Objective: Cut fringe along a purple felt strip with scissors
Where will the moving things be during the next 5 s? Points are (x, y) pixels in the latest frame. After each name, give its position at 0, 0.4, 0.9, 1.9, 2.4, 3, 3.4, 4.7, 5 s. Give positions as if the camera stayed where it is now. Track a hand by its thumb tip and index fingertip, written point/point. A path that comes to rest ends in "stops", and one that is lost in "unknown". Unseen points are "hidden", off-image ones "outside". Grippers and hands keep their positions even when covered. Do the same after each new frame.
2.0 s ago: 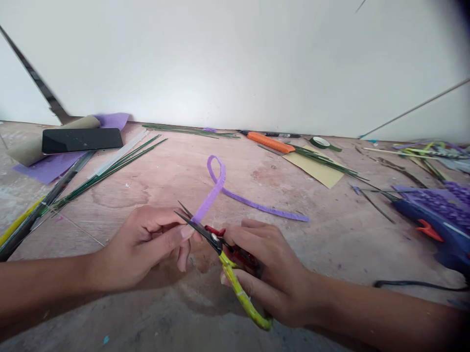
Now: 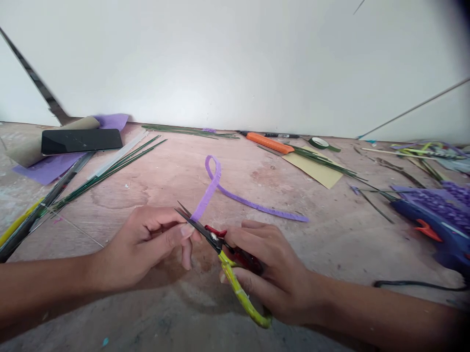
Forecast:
left hand: (194, 227)/(192, 257) (189, 217)/(187, 246) (193, 224)/(187, 257) (190, 219)/(188, 251) (191, 223)/(187, 255) (193, 223)/(191, 254) (191, 218)/(188, 252) (188, 219)/(186, 252) (190, 221)/(185, 256)

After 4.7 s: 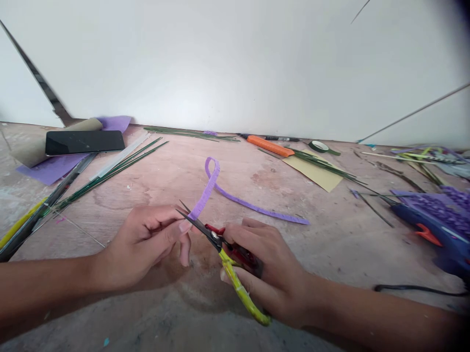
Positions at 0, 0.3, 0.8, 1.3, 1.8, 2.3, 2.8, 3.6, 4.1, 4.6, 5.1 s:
left hand: (190, 221)/(187, 253) (191, 222)/(186, 257) (193, 225)/(189, 258) (184, 215)/(184, 244) (188, 220)/(183, 252) (189, 223)/(185, 255) (187, 218)/(184, 244) (185, 218)/(187, 237) (188, 221)/(183, 246) (190, 220)/(183, 248) (188, 219)/(185, 244)

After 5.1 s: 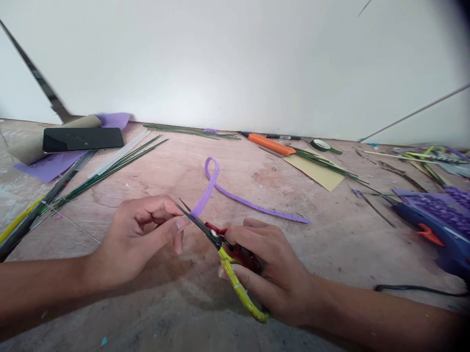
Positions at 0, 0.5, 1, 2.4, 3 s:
scissors with yellow and red handles: (221, 247) (221, 249) (224, 252) (224, 252) (240, 226)
left hand: (187, 217)/(184, 243) (183, 215)/(187, 231) (180, 220)/(184, 236) (187, 222)/(185, 249) (180, 204)/(175, 217)
right hand: (219, 260)/(234, 269) (220, 264)/(238, 266) (221, 266)/(242, 269) (221, 263)/(240, 271) (232, 234)/(252, 248)

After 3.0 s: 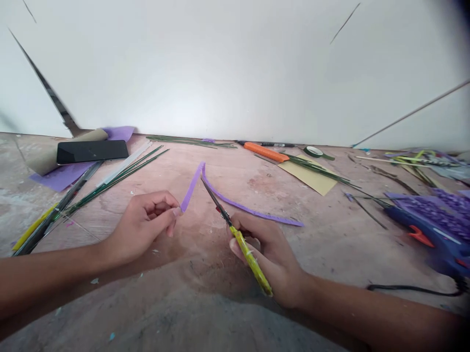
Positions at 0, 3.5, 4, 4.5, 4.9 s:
scissors with yellow and red handles: (233, 228) (221, 231) stops
right hand: (225, 235)/(244, 248) (218, 241)/(239, 250) (215, 243)/(238, 251) (216, 244)/(237, 252) (216, 245)/(235, 254)

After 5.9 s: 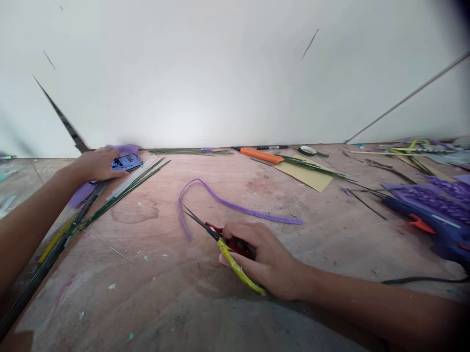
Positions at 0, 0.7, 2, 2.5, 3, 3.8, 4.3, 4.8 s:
scissors with yellow and red handles: (220, 240) (220, 240) (219, 245) (217, 247) (217, 250) (216, 253) (213, 256) (211, 262)
black smartphone: (112, 165) (113, 164) (100, 161) (84, 159) (86, 161) (109, 172) (111, 172) (95, 169)
left hand: (125, 169)/(120, 161) (133, 168)/(124, 158) (109, 168)/(109, 157) (76, 167)/(103, 159) (92, 168)/(110, 151) (182, 205)/(174, 212) (111, 178)/(118, 171) unknown
right hand: (219, 250)/(232, 255) (219, 253)/(232, 256) (217, 255)/(230, 257) (217, 261)/(229, 262) (219, 262)/(232, 261) (220, 266)/(234, 265) (218, 271)/(236, 267) (216, 279)/(231, 272)

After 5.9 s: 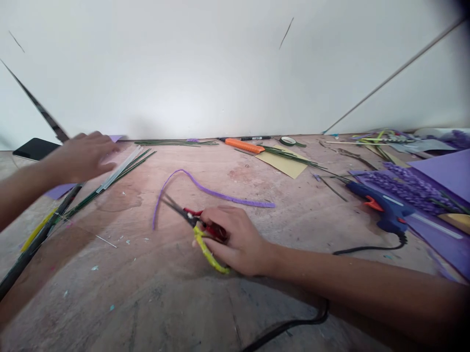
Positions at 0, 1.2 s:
scissors with yellow and red handles: (197, 226) (207, 194)
left hand: (115, 163)/(119, 154) (163, 192)/(155, 199)
right hand: (197, 238)/(209, 237) (202, 210)/(206, 207)

